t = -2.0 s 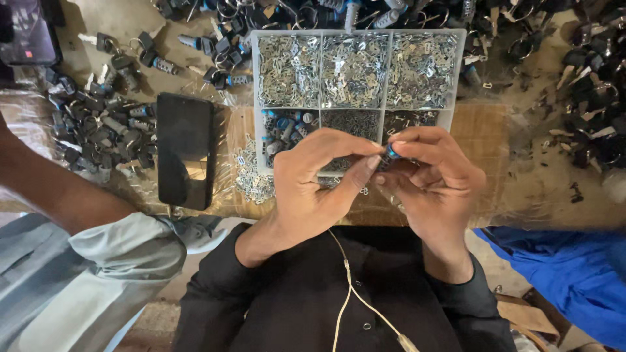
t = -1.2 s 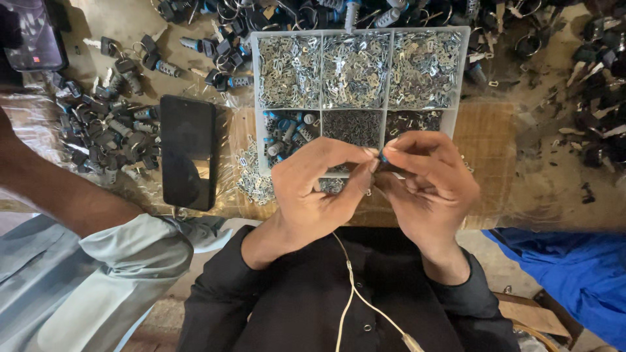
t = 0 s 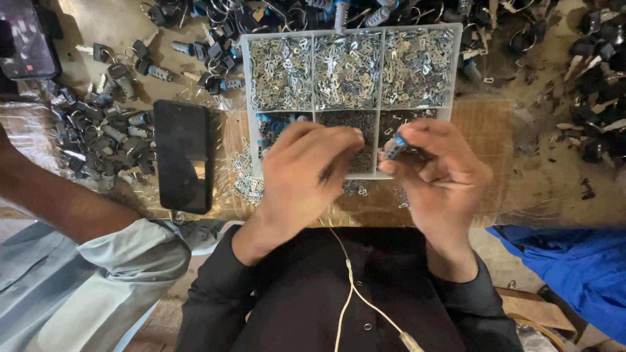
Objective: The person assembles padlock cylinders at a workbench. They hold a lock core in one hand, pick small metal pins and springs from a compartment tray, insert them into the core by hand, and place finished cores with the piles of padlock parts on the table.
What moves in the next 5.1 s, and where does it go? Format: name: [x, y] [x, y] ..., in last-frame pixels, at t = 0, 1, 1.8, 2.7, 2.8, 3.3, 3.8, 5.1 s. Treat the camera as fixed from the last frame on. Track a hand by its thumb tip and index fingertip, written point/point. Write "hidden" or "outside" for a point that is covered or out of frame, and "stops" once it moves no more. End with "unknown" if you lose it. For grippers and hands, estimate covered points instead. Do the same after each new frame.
grey lock core with blue cap: [395, 148] [394, 145] [381, 153] [382, 157] [379, 159] [387, 147] [384, 144] [378, 142]
left hand: [359, 152]/[360, 139] [355, 146]/[357, 135] [364, 157]/[356, 146] [365, 157]/[349, 149] [367, 160]/[351, 154] [359, 150]/[358, 139] [352, 147]/[351, 137] [357, 144]/[351, 136]
right hand: [384, 161]/[403, 139] [381, 161]/[400, 136] [378, 166]/[394, 144] [374, 171]/[394, 152] [374, 170]/[391, 152] [377, 164]/[398, 135] [374, 161]/[393, 135] [375, 157]/[389, 133]

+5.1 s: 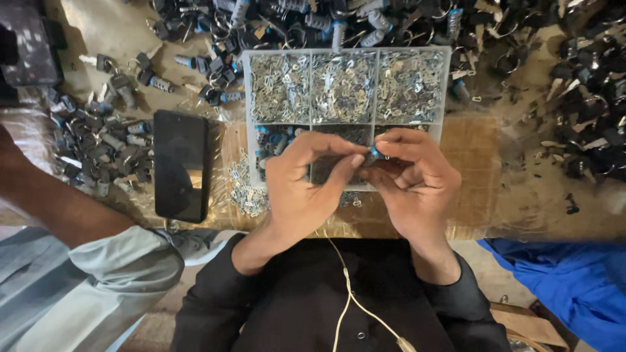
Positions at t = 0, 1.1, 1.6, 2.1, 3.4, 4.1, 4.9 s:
grey lock core with blue cap: [372, 155] [372, 157] [380, 154] [382, 154] [376, 158] [382, 149] [419, 281]
left hand: [352, 157]/[347, 149] [354, 161]/[346, 150] [348, 158]/[348, 143] [349, 153]/[347, 139] [357, 162]/[350, 152] [345, 157]/[349, 142] outside
right hand: [369, 170]/[383, 146] [370, 171]/[382, 151] [372, 169]/[387, 145] [371, 167]/[393, 142] [371, 170]/[387, 151] [375, 167]/[390, 136] [414, 291]/[427, 272]

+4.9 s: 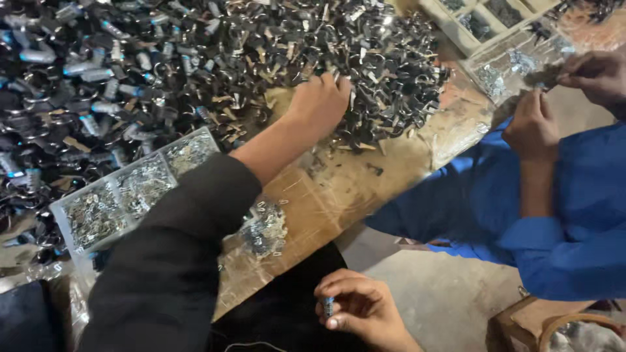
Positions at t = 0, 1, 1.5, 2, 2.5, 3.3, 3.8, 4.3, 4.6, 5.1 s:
grey lock core with blue cap: [329, 306] [321, 258] [321, 221] [311, 272] [309, 302] [293, 312] [318, 303] [309, 298] [306, 295] [306, 287]
pair of black-headed keys on a ring: hidden [234, 301] [285, 238] stops
left hand: [338, 91]/[339, 79] [236, 308]/[232, 288] [249, 294]/[252, 261] [242, 305]/[241, 280] [252, 300]/[247, 273] [267, 322]/[260, 303] [266, 295]/[256, 276] [264, 298]/[258, 272] [262, 293]/[258, 268] [264, 296]/[260, 273]
right hand: [333, 320]/[329, 292] [326, 277]/[326, 248] [323, 239]/[328, 213] [318, 290]/[318, 257] [311, 321]/[309, 289] [297, 326]/[290, 300] [318, 320]/[316, 291] [311, 315]/[307, 285] [308, 312]/[307, 284] [307, 307]/[309, 278]

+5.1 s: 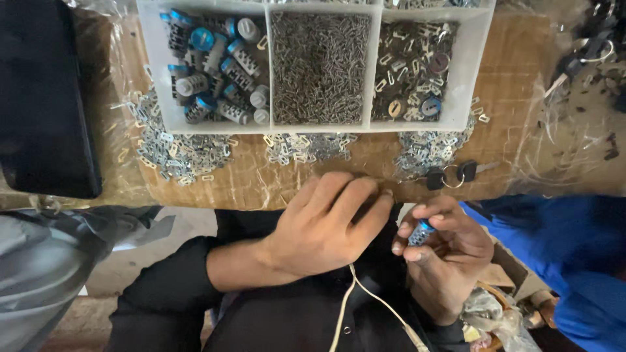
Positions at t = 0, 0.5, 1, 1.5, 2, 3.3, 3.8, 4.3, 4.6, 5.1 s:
grey lock core with blue cap: [421, 233] [416, 232] [411, 238] [372, 235] [369, 240] [364, 238] [355, 242] [372, 240] [362, 262] [389, 243]
left hand: [372, 217]/[387, 190] [367, 217]/[378, 200] [367, 208]/[393, 183] [375, 236]/[376, 230] [340, 219]/[342, 190] [354, 243]/[360, 241] [315, 219]/[321, 200] [366, 247]/[373, 244] [360, 267]/[366, 242] [362, 246]/[385, 231]
right hand: [408, 253]/[432, 227] [404, 250]/[429, 224] [401, 256]/[424, 220] [367, 254]/[376, 223] [366, 258]/[372, 227] [359, 254]/[368, 223] [351, 256]/[359, 228] [368, 259]/[377, 230] [366, 278]/[370, 251] [382, 262]/[397, 230]

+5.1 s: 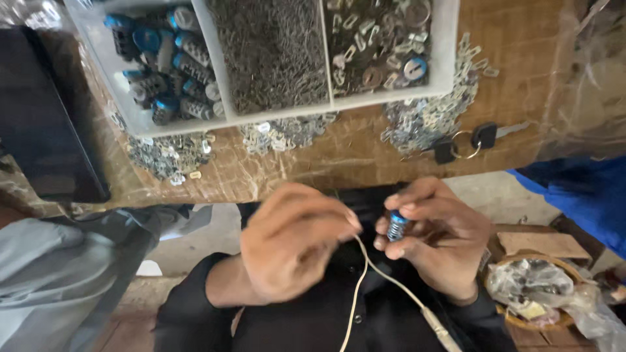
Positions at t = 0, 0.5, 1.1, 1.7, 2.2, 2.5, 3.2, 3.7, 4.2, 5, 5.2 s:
grey lock core with blue cap: [396, 226] [338, 242] [376, 225] [367, 222] [346, 237] [533, 209] [296, 223] hidden hidden hidden hidden
pair of black-headed keys on a ring: [465, 145] [465, 145] [465, 145] [465, 145] [465, 145] [465, 145] [242, 251] hidden hidden hidden hidden
grey lock core with blue cap: hidden hidden hidden hidden hidden hidden hidden hidden hidden [350, 19] [349, 2]
left hand: [355, 233]/[372, 217] [310, 264]/[312, 260] [325, 199]/[310, 153] [294, 220]/[300, 202] [329, 268]/[343, 242] [428, 191]/[467, 142] [244, 255]/[219, 241] unknown
right hand: [390, 246]/[404, 211] [340, 263]/[337, 229] [378, 249]/[384, 206] [366, 242]/[372, 198] [354, 261]/[355, 236] [526, 233]/[532, 206] [312, 220]/[303, 187] unknown

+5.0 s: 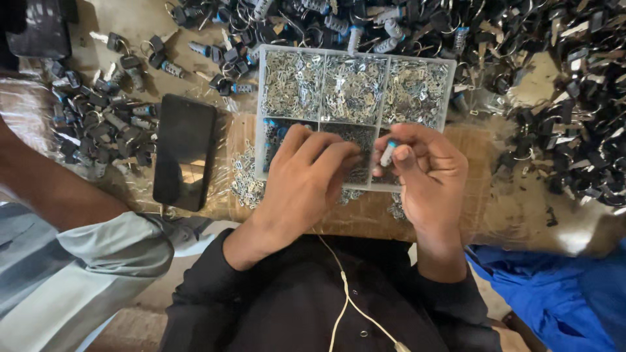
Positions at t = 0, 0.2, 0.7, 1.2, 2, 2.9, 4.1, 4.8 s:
left hand: [340, 166]/[352, 151] [342, 166]/[356, 151] [351, 158]/[350, 146] [351, 157]/[349, 148] [357, 163]/[367, 151] [351, 160]/[361, 143] [371, 159]/[357, 148] [351, 163]/[359, 147]
right hand: [402, 150]/[396, 132] [383, 166]/[395, 138] [377, 168]/[398, 137] [376, 175]/[399, 154] [375, 170]/[396, 153] [378, 169]/[402, 151] [371, 175]/[394, 162] [374, 168]/[396, 151]

